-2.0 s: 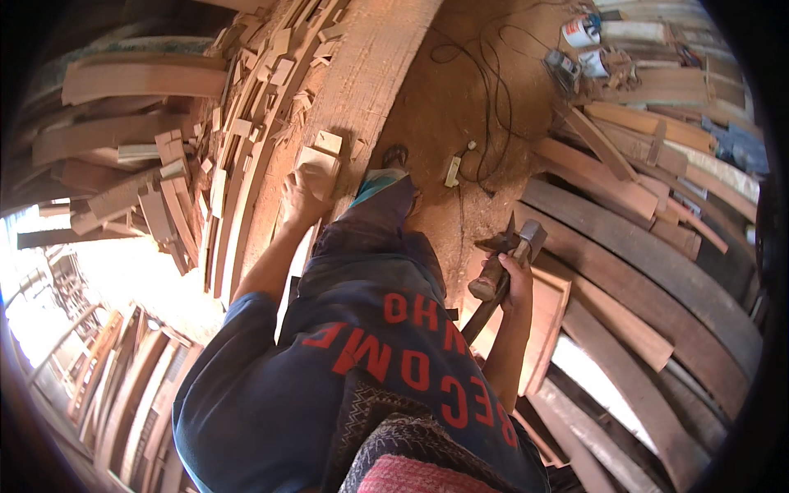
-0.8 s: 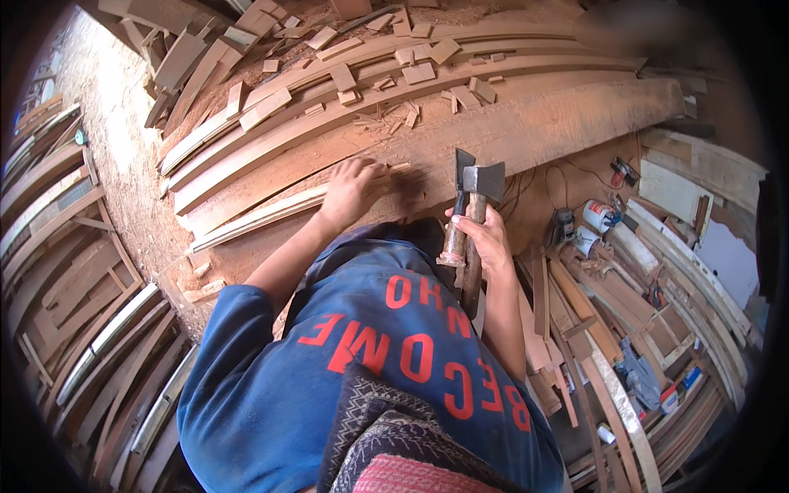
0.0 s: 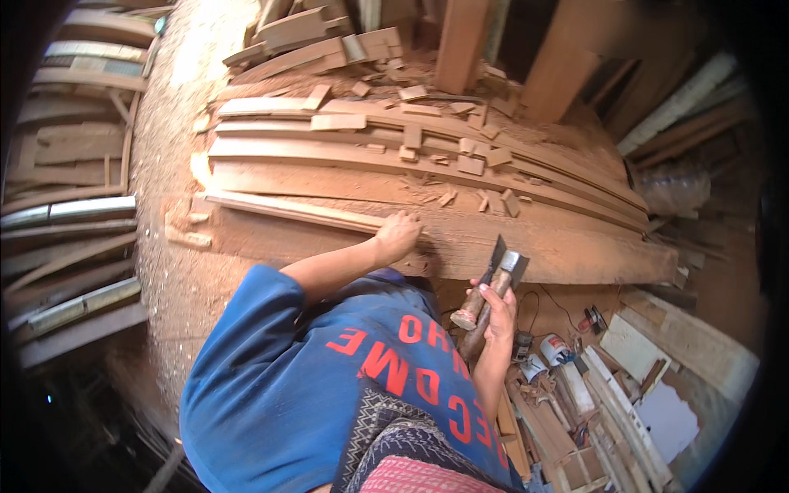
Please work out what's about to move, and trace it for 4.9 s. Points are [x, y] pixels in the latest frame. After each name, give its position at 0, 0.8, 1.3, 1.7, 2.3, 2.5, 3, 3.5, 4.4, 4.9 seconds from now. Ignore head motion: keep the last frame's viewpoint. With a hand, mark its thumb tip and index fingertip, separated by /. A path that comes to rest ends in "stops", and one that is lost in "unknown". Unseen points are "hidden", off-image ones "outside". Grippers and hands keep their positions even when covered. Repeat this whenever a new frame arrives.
narrow grooved wooden plank with tenons: [308, 213] [316, 216] [308, 82] outside outside outside [470, 19] stops
wide wooden board with tenons: [565, 55] [565, 55] [565, 55] [565, 55] [565, 55] [565, 55] [565, 55] [553, 71] [468, 40] [353, 243]
wood-handled chisel: [482, 283] [491, 280] [498, 280] [525, 265] [537, 257] [537, 249] [541, 230] [544, 231] [561, 267] [535, 312]
hatchet with wooden handle: [497, 291] [503, 291] [510, 291] [536, 276] [550, 264] [550, 258] [548, 241] [553, 243] [569, 285] [539, 333]
left hand: [412, 239]/[417, 230] [277, 195]/[282, 207] [300, 79]/[301, 74] outside [455, 0]/outside [453, 7]/outside [543, 27]/[524, 14] [570, 22]/[559, 21] outside [386, 258]/[372, 230]
right hand: [484, 287]/[488, 277] [491, 283]/[496, 281] [498, 284]/[503, 279] [525, 271]/[530, 268] [540, 259]/[544, 258] [540, 253]/[544, 252] [539, 237]/[543, 236] [541, 240]/[546, 239] [558, 279]/[564, 279] [532, 323]/[540, 323]

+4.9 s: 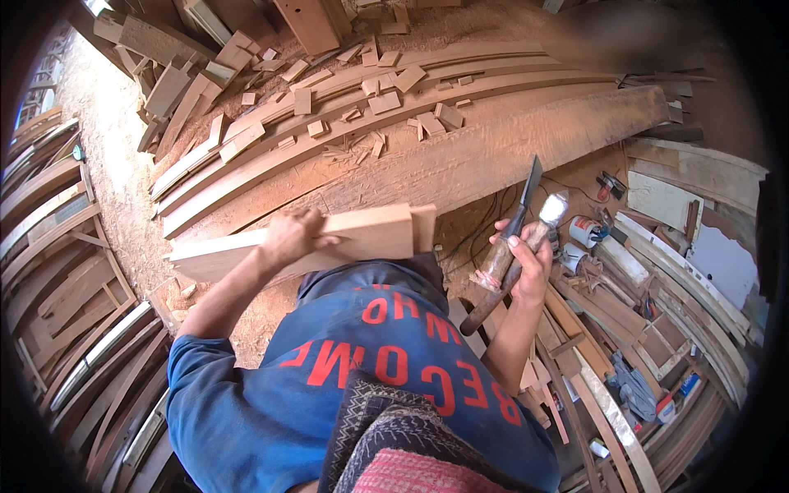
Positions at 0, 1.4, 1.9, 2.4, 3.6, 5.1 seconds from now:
wide wooden board with tenons: [308, 242] [350, 214] [312, 209] [352, 184] [355, 191] [355, 191]
wood-handled chisel: [512, 228] [503, 319] [469, 358] [442, 368] [450, 230] [434, 220]
hatchet with wooden handle: [528, 249] [511, 337] [472, 373] [450, 381] [378, 363] [427, 265]
left hand: [338, 242]/[314, 223] [344, 198]/[331, 160] [308, 202]/[301, 179] [326, 193]/[333, 150] [446, 256]/[454, 242] [424, 250]/[446, 242]
right hand: [514, 242]/[524, 237] [496, 332]/[507, 332] [460, 370]/[465, 371] [441, 378]/[444, 370] [380, 351]/[380, 351] [417, 264]/[419, 275]

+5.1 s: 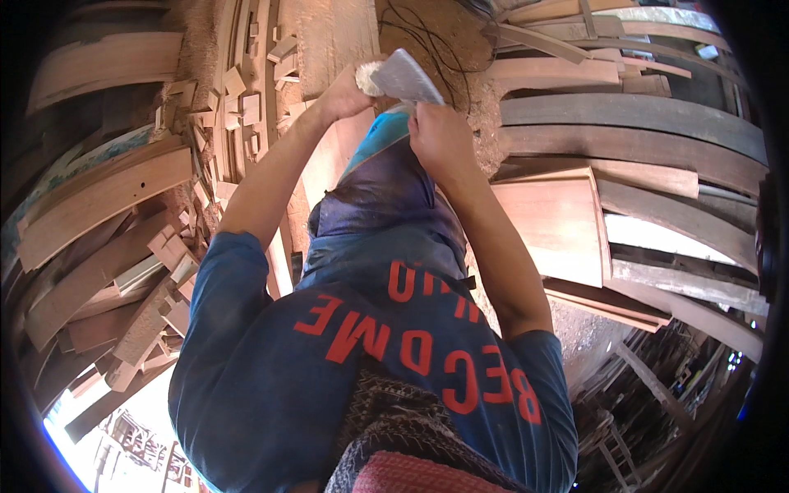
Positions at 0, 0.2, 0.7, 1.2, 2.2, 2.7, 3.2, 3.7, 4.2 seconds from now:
wood-handled chisel: [370, 81] [373, 89] [321, 61] [281, 70] [270, 76] [293, 105] [262, 84] [290, 142] [301, 143]
hatchet with wooden handle: [417, 101] [439, 102] [426, 124] [475, 159] [407, 25] [461, 4] [407, 88] [467, 138] [512, 177]
left hand: [401, 101]/[401, 76] [394, 101]/[395, 79] [316, 41]/[316, 44] [295, 34]/[292, 41] [292, 67]/[285, 68] [320, 102]/[312, 100] [280, 68]/[274, 69] [310, 153]/[299, 149] [318, 157]/[303, 151]
right hand: [411, 111]/[426, 114] [416, 110]/[424, 100] [419, 143]/[427, 135] [453, 161]/[462, 158] [379, 45]/[389, 36] [373, 13]/[375, 16] [389, 105]/[394, 90] [446, 139]/[455, 134] [492, 180]/[497, 172]

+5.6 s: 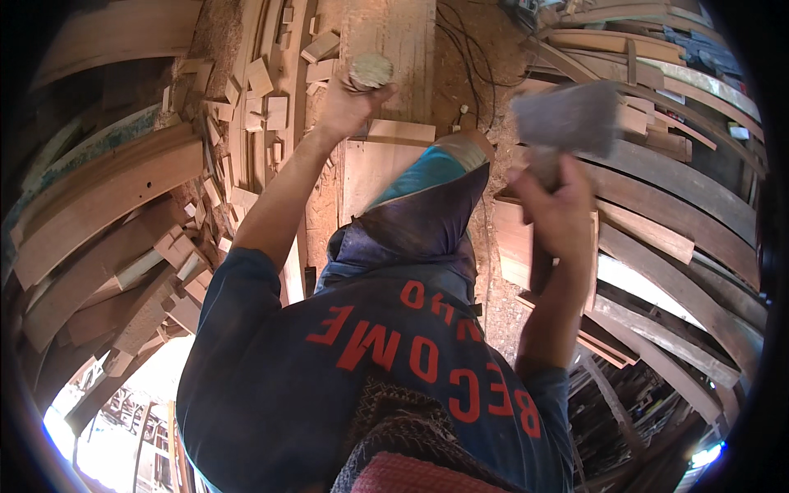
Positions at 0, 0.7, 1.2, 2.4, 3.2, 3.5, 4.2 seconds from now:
wood-handled chisel: [366, 81] [289, 102] [339, 93] [343, 99] [313, 114] [357, 122] [355, 110]
hatchet with wooden handle: [550, 163] [470, 131] [503, 139] [493, 144] [448, 177] [511, 183] [495, 213]
left hand: [398, 89]/[391, 77] [302, 80]/[298, 82] [371, 88]/[363, 83] [379, 105]/[365, 100] [326, 89]/[317, 100] [394, 130]/[374, 127] [385, 98]/[370, 100]
right hand: [518, 170]/[531, 160] [456, 162]/[461, 136] [483, 159]/[493, 135] [475, 164]/[483, 134] [439, 195]/[446, 173] [479, 192]/[489, 166] [480, 222]/[487, 203]

